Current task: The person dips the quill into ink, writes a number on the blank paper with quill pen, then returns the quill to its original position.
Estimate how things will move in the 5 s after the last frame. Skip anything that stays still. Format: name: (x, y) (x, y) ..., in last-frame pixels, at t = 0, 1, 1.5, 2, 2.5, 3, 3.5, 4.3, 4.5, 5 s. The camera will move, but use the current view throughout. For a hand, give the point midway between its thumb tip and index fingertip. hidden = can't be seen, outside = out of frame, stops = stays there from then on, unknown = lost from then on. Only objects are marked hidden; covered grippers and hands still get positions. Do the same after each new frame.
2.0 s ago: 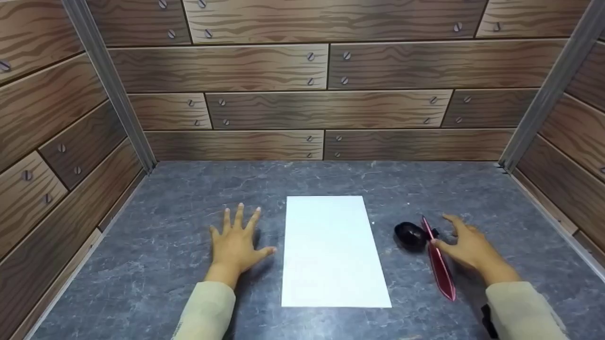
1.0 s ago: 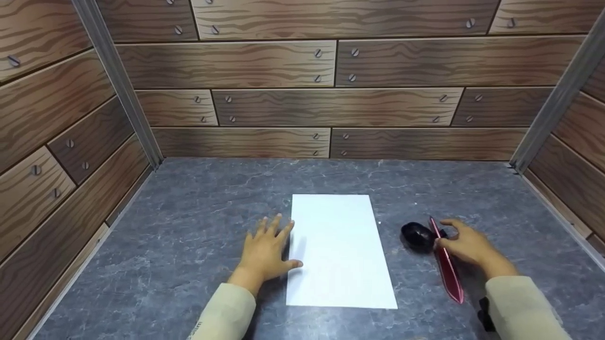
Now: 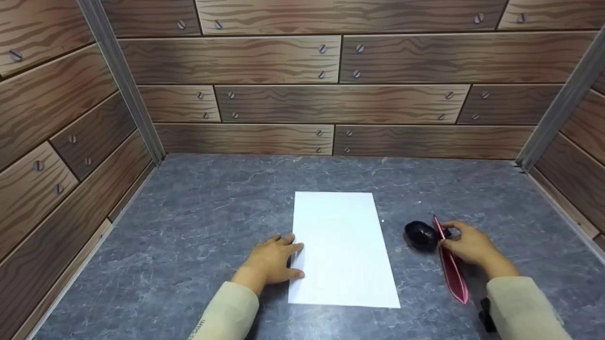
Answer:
dark red feather quill pen: (451, 261) (456, 255) (458, 254) (459, 251) (462, 246) (464, 231) (489, 218) (495, 221) (491, 222) (481, 224)
right hand: (445, 237) (454, 229) (454, 230) (456, 226) (463, 221) (460, 219) (460, 218) (455, 223) (453, 227) (447, 233)

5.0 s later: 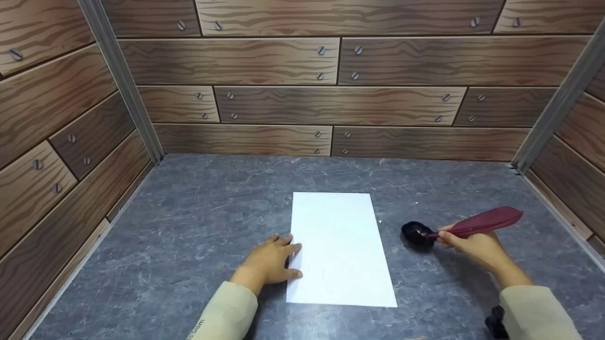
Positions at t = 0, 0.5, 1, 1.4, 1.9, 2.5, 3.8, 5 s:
dark red feather quill pen: (476, 225) (471, 228) (474, 225) (479, 220) (459, 210) (423, 203) (389, 208) (377, 215)
right hand: (444, 234) (441, 238) (443, 233) (445, 226) (429, 215) (398, 211) (373, 220) (361, 229)

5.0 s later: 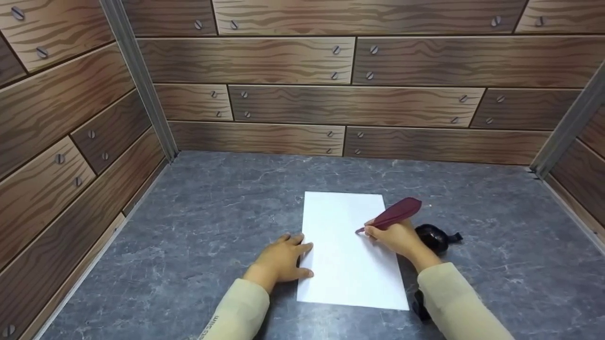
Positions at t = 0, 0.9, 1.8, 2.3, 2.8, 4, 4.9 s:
dark red feather quill pen: (389, 217) (382, 226) (384, 238) (391, 245) (401, 249) (422, 242) (415, 233)
right hand: (373, 230) (364, 242) (366, 259) (372, 267) (383, 270) (401, 261) (394, 249)

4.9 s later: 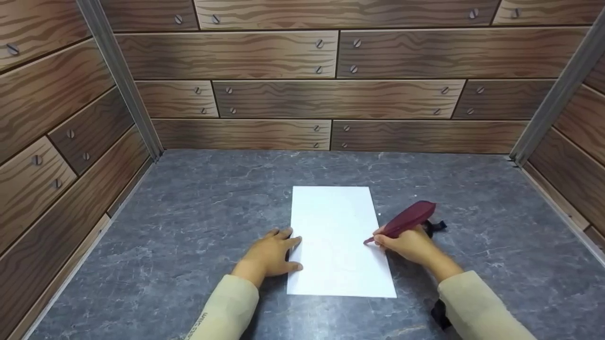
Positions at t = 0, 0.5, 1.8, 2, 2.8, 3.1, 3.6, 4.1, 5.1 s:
dark red feather quill pen: (401, 223) (392, 220) (373, 222) (372, 222) (370, 224) (374, 221) (390, 207) (415, 199) (464, 204)
right hand: (381, 239) (373, 236) (356, 238) (354, 240) (352, 244) (354, 239) (363, 219) (383, 203) (426, 202)

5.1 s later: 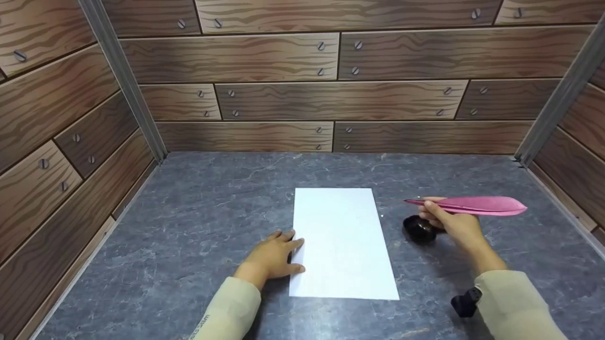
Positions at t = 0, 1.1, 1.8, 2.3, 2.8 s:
dark red feather quill pen: (467, 205) (493, 214) (464, 245) (455, 264) (453, 264)
right hand: (428, 204) (454, 215) (446, 237) (452, 252) (449, 252)

